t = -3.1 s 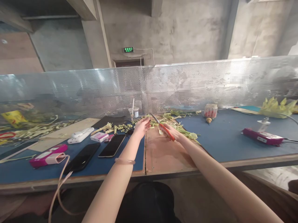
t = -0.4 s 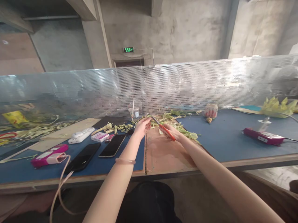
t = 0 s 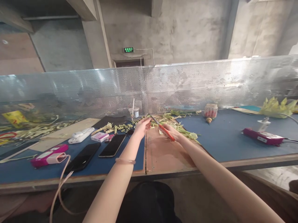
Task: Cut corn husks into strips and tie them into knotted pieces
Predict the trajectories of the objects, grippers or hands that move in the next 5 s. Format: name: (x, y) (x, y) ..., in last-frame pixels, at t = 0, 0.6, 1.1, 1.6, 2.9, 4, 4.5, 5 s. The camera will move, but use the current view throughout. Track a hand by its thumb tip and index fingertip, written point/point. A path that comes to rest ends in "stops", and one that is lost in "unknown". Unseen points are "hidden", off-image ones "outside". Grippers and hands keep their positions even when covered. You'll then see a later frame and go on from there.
right hand: (158, 128)/(164, 131) (159, 128)/(162, 130) (159, 128)/(162, 131) (159, 128)/(162, 131) (160, 126)/(163, 129) (161, 129)/(164, 122) stops

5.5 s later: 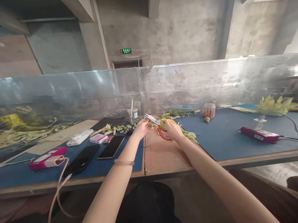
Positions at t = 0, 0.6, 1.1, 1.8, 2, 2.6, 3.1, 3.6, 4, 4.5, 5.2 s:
red and yellow scissors: (160, 125) (169, 117) (165, 125) (168, 119) (168, 120) (161, 124) stops
left hand: (150, 119)/(151, 118) (148, 119)/(147, 119) (146, 123)/(146, 123) (146, 123)/(149, 121) (148, 123)/(150, 117) (146, 118)/(147, 117) (147, 119)/(147, 119) stops
right hand: (160, 129)/(163, 124) (165, 122)/(170, 117) (164, 128)/(169, 127) (167, 123)/(171, 121) (166, 124)/(170, 119) (162, 129)/(164, 124) stops

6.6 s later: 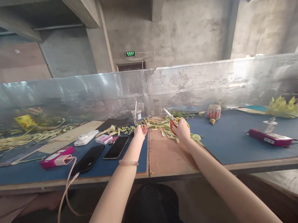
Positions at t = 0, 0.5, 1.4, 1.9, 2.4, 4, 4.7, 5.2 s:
red and yellow scissors: (173, 120) (166, 124) (168, 119) (166, 124) (167, 124) (167, 133) (171, 131) (176, 132)
small knotted corn husk piece: (142, 126) (134, 128) hidden hidden hidden hidden hidden hidden
left hand: (142, 125)/(142, 125) (133, 130)/(133, 128) (150, 128)/(148, 128) (162, 139)/(159, 141) (143, 131)/(142, 134) (161, 122)/(162, 126) (178, 147)/(176, 138) (205, 153)/(200, 142)
right hand: (173, 125)/(177, 122) (166, 129)/(169, 124) (167, 126)/(170, 117) (166, 128)/(168, 122) (167, 128)/(170, 122) (169, 137)/(172, 133) (169, 135)/(172, 130) (175, 137)/(174, 130)

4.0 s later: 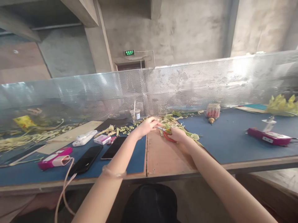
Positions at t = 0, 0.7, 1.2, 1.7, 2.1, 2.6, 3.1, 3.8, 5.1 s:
red and yellow scissors: (166, 132) (170, 130) (174, 131) (172, 116) (182, 127) (185, 124) stops
long pale green corn husk leaf: hidden hidden hidden hidden hidden hidden (172, 127) (170, 126) (168, 122)
left hand: (159, 122)/(160, 126) (176, 147)/(174, 138) (202, 153)/(198, 142) unknown
right hand: (168, 136)/(170, 133) (168, 134)/(171, 129) (174, 136)/(172, 129) (174, 121)/(175, 114) (179, 128)/(180, 123) (177, 129)/(175, 126) (179, 126)/(176, 123) (175, 128)/(172, 124) (182, 117)/(181, 118)

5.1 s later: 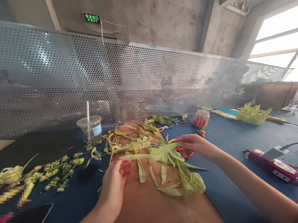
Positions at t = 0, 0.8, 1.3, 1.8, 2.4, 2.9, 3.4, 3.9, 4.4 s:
red and yellow scissors: (179, 149) (179, 149) (178, 149) (187, 138) (190, 123) (171, 156) (164, 168) stops
long pale green corn husk leaf: (154, 154) (151, 163) (138, 161) (125, 158) (123, 159) (111, 163) (116, 165) stops
left hand: (124, 162)/(123, 161) (152, 174)/(153, 186) (143, 167)/(147, 163) (141, 171)/(138, 149) (140, 171)/(137, 149) (138, 174)/(125, 148) (144, 179)/(132, 149) stops
right hand: (178, 145)/(174, 144) (168, 138)/(160, 133) (176, 152)/(173, 148) (187, 141)/(186, 129) (192, 130)/(188, 115) (163, 160)/(167, 170) (156, 176)/(163, 178) (157, 178)/(166, 179) (158, 178)/(168, 182)

